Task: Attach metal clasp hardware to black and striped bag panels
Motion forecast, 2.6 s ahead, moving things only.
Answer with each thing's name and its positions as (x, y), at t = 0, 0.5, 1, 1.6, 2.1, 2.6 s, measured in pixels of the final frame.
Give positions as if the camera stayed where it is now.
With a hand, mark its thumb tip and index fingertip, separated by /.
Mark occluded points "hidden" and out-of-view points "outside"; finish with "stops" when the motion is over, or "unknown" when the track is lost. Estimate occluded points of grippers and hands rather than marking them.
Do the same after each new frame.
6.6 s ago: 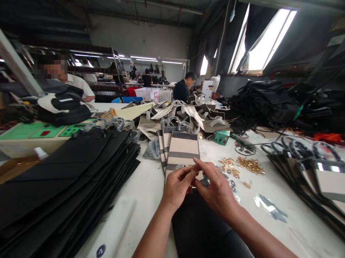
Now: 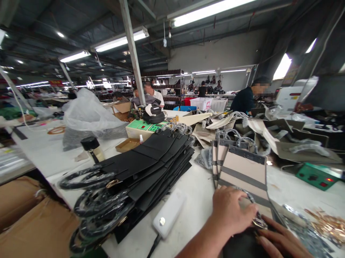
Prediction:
black bag panel with handles: (245, 245) outside outside outside outside outside
small gold clasp fitting: (260, 222) (299, 226) outside (293, 215) (303, 209) hidden
left hand: (259, 207)/(250, 198) (261, 197)/(240, 178) (279, 223)/(270, 207) (290, 226)/(277, 206) (266, 199)/(267, 196) (265, 198)/(274, 202)

